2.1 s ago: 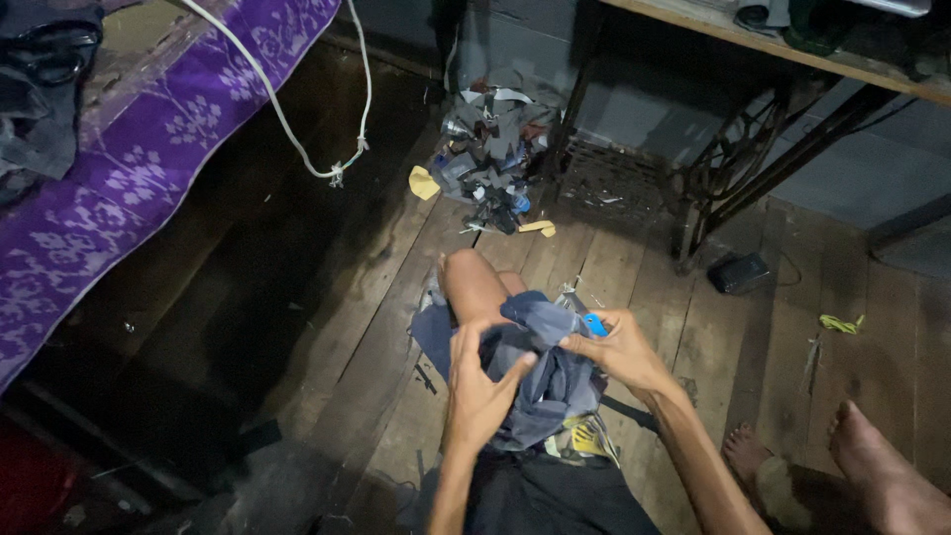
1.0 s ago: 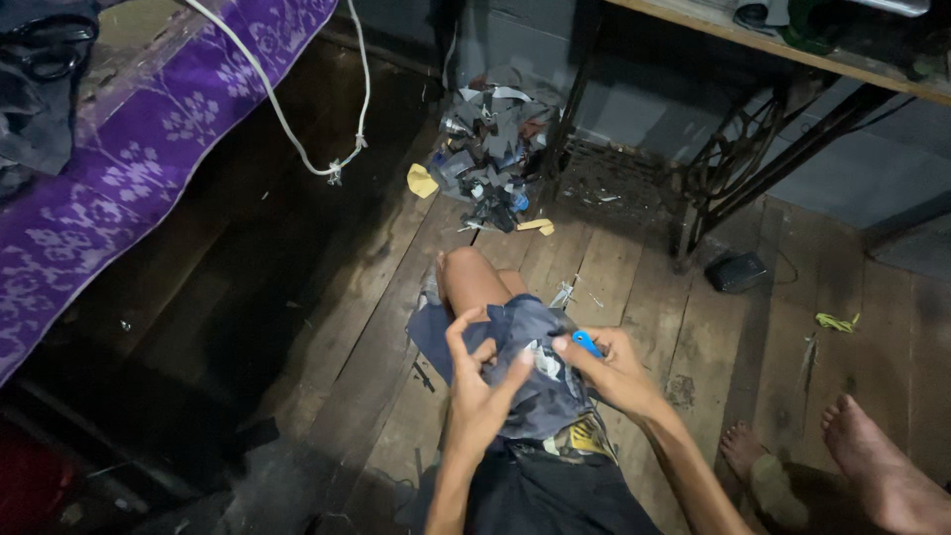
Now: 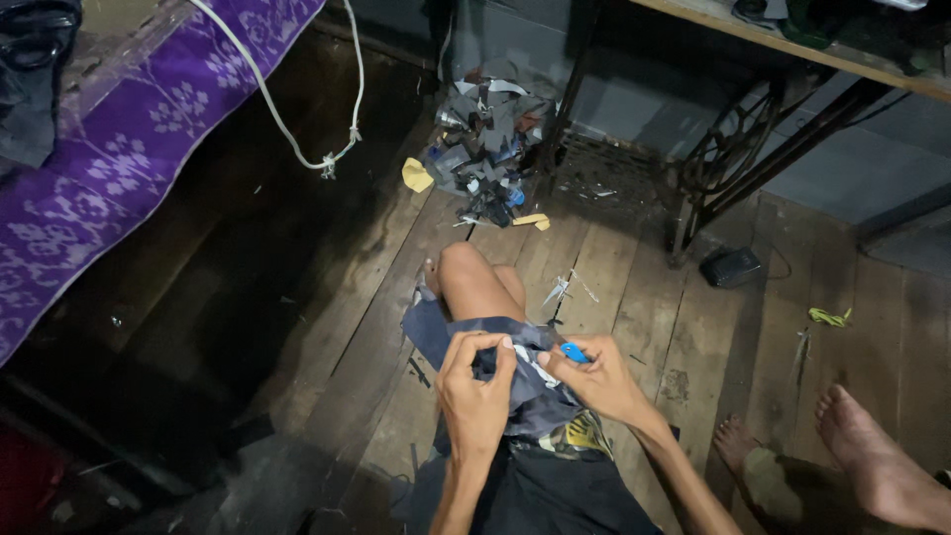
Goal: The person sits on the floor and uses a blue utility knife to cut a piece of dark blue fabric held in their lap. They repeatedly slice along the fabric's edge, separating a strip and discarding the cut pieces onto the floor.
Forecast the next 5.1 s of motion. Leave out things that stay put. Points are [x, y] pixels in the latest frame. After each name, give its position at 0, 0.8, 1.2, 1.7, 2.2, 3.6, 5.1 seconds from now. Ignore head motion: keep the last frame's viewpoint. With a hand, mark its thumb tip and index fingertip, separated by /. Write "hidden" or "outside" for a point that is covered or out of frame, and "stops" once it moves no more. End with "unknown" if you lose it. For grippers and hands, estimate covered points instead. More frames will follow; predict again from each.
blue utility knife: [571, 351] [576, 346] [581, 347] [581, 343] [583, 346] [574, 378] [581, 347]
left hand: [502, 341]/[504, 343] [511, 343]/[515, 353] [514, 345]/[517, 352] [521, 348]/[529, 357] [521, 354]/[522, 364] [521, 362]/[519, 352] [494, 361]/[501, 341]
right hand: [540, 356]/[583, 377] [580, 362]/[569, 360] [593, 354]/[571, 351] [598, 344]/[568, 337] [567, 344]/[555, 358] [541, 378]/[560, 400] [539, 367]/[537, 362]

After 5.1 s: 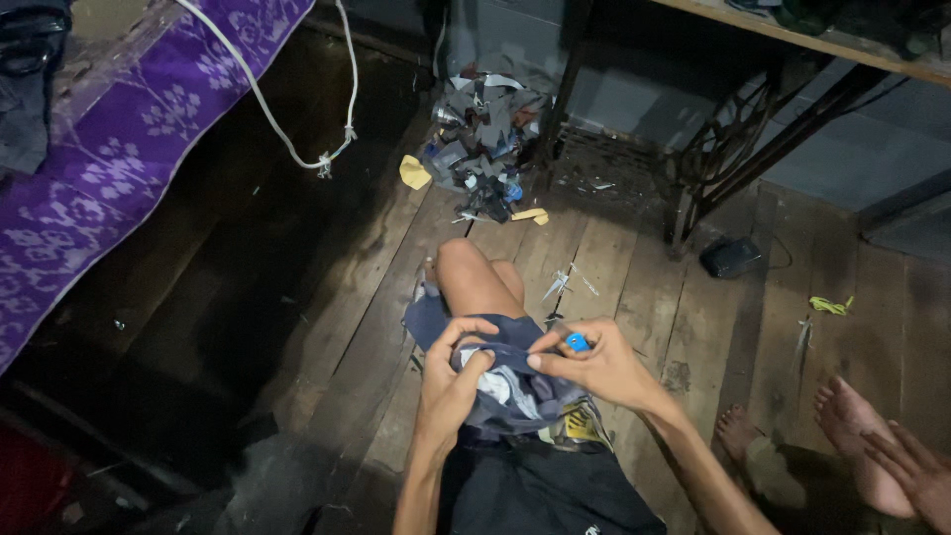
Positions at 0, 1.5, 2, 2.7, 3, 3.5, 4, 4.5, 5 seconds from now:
blue utility knife: [575, 342] [583, 358] [594, 348] [567, 360] [562, 360] [552, 359] [599, 360] [586, 372] [597, 366]
dark blue fabric piece: [502, 369] [502, 337] [502, 335] [497, 337] [495, 335] [493, 333] [493, 342] stops
left hand: [488, 357]/[495, 338] [525, 339]/[524, 325] [526, 354]/[526, 348] [542, 355]/[546, 349] [542, 353]/[546, 350] [534, 355]/[540, 352] [533, 358]/[537, 354] [532, 358]/[534, 362] [529, 344]/[533, 351]
right hand: [533, 363]/[531, 358] [539, 355]/[537, 350] [551, 352]/[596, 368] [568, 378]/[562, 376] [565, 377]/[558, 372] [553, 372]/[550, 357] [574, 352]/[568, 345] [545, 368]/[543, 358] [572, 359]/[566, 355]

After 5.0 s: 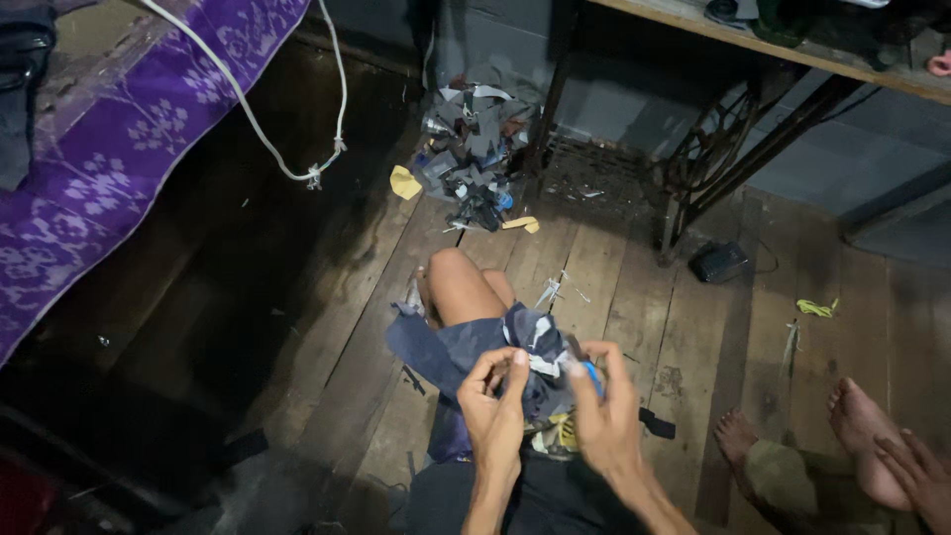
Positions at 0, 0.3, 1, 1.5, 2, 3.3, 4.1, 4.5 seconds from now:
blue utility knife: [590, 373] [554, 367] [546, 370] [546, 371] [552, 367] [571, 377] [555, 371] [573, 385]
left hand: [522, 353]/[526, 359] [526, 354]/[533, 358] [528, 354]/[535, 360] [527, 360]/[533, 365] [522, 356]/[528, 361] [530, 382]/[527, 382] [526, 372]/[524, 367] [513, 362]/[511, 358]
right hand: [565, 367]/[559, 362] [557, 381]/[554, 384] [549, 381]/[545, 368] [546, 384]/[544, 367] [552, 376]/[547, 381] [537, 385]/[545, 397] [537, 373]/[562, 395] [549, 386]/[556, 405]

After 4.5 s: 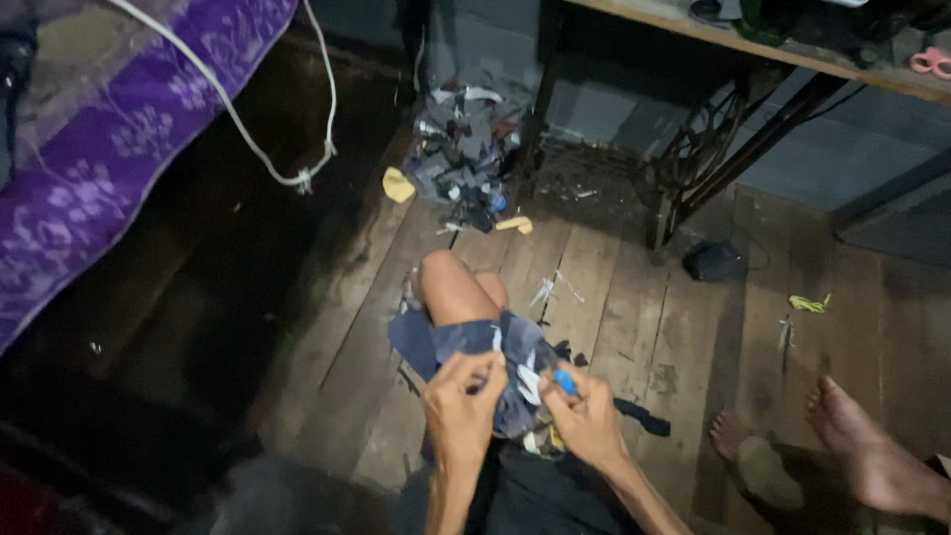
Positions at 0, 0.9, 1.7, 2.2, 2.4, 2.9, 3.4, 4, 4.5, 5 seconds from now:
blue utility knife: [563, 379] [543, 382] [560, 388] [574, 334] [582, 304] [543, 304] [541, 337] [560, 343] [577, 348] [561, 338]
dark blue fabric piece: [486, 354] [478, 348] [476, 351] [478, 351] [482, 342] [463, 314] [476, 319] stops
left hand: [502, 358]/[501, 353] [508, 355]/[514, 359] [524, 361]/[527, 369] [526, 359]/[533, 365] [531, 350]/[528, 339] [498, 326]/[500, 323] [525, 334]/[526, 328] [524, 336]/[524, 332] [520, 338]/[523, 336] [519, 341]/[521, 343]
right hand: [540, 380]/[547, 399] [523, 377]/[541, 404] [567, 393]/[547, 398] [571, 344]/[554, 345] [577, 313]/[562, 312] [555, 329]/[533, 307] [550, 357]/[543, 334] [547, 365]/[537, 331] [553, 339]/[545, 338] [536, 326]/[543, 345]

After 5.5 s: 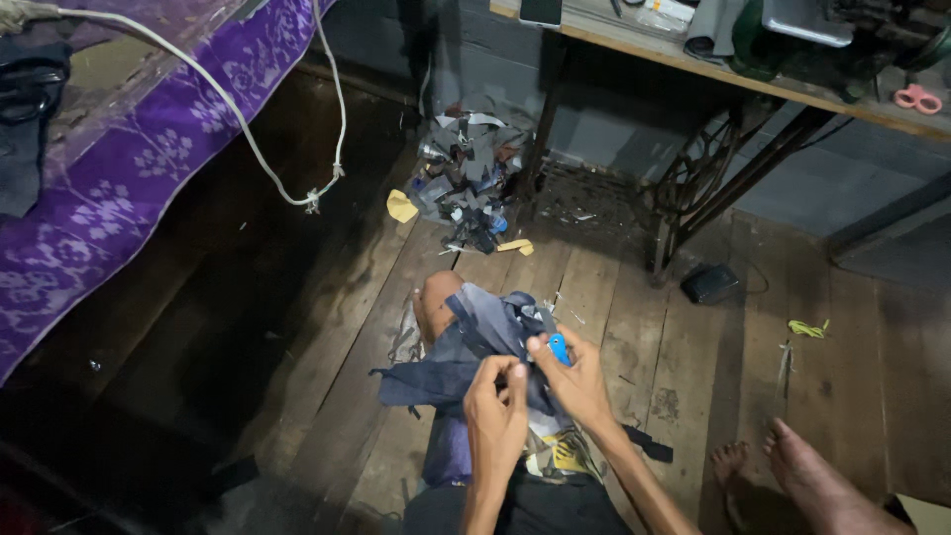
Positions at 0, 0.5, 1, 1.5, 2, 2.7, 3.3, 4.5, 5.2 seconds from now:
blue utility knife: [557, 346] [573, 321] [569, 318] [574, 346] [571, 395] [557, 417] [553, 374] [571, 366] [534, 372]
dark blue fabric piece: [477, 349] [480, 354] [480, 346] [478, 349] [489, 350] [494, 365] [485, 366] stops
left hand: [521, 369]/[523, 373] [523, 388]/[528, 402] [512, 369]/[506, 371] [518, 361]/[521, 347] [533, 367]/[533, 361] [490, 357]/[488, 361] [496, 377]/[506, 361] [498, 365]/[505, 381] [510, 369]/[516, 380]
right hand: [533, 340]/[541, 358] [551, 308]/[554, 328] [550, 306]/[564, 339] [549, 332]/[556, 347] [560, 384]/[561, 372] [529, 409]/[526, 403] [516, 375]/[520, 376] [534, 371]/[547, 369] [530, 390]/[528, 384]

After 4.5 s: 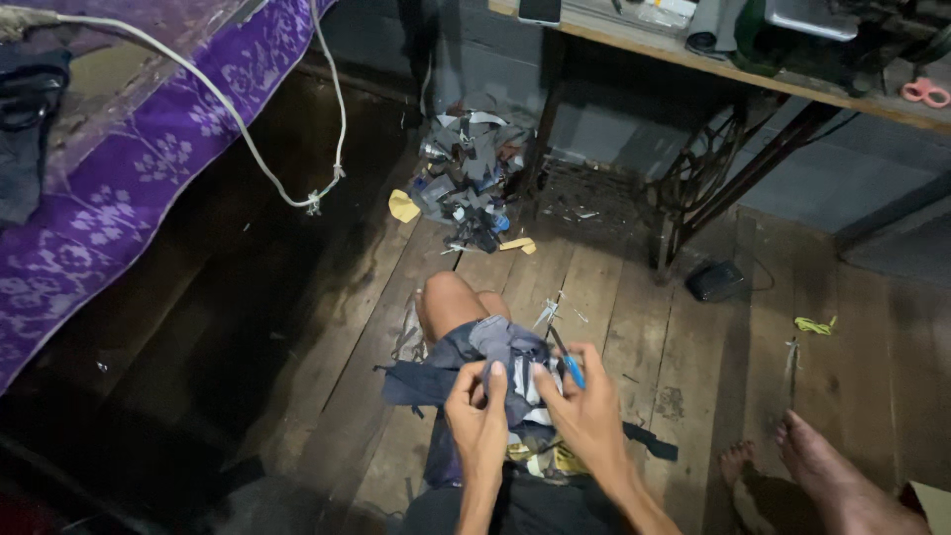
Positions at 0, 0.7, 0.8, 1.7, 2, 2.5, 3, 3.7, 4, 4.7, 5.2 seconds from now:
blue utility knife: [572, 366] [534, 371] [533, 369] [555, 377] [558, 360] [575, 364] [568, 344] [553, 384] stops
dark blue fabric piece: [487, 364] [488, 361] [486, 362] [491, 363] [494, 363] [502, 370] [504, 377] stops
left hand: [498, 365]/[506, 381] [510, 369]/[517, 380] [512, 370]/[516, 377] [519, 376]/[504, 370] [513, 379]/[496, 353] [508, 375]/[511, 374] [525, 382]/[535, 367] [536, 384]/[553, 355] [534, 391]/[557, 363] [536, 400]/[558, 361] [529, 399]/[554, 358]
right hand: [535, 371]/[548, 369] [531, 390]/[529, 384] [529, 389]/[528, 381] [535, 374]/[532, 367] [536, 358]/[534, 364] [541, 363]/[540, 376] [533, 348]/[538, 361] [560, 390]/[558, 385] [569, 387]/[555, 381] [567, 395]/[560, 383] [574, 395]/[562, 386]

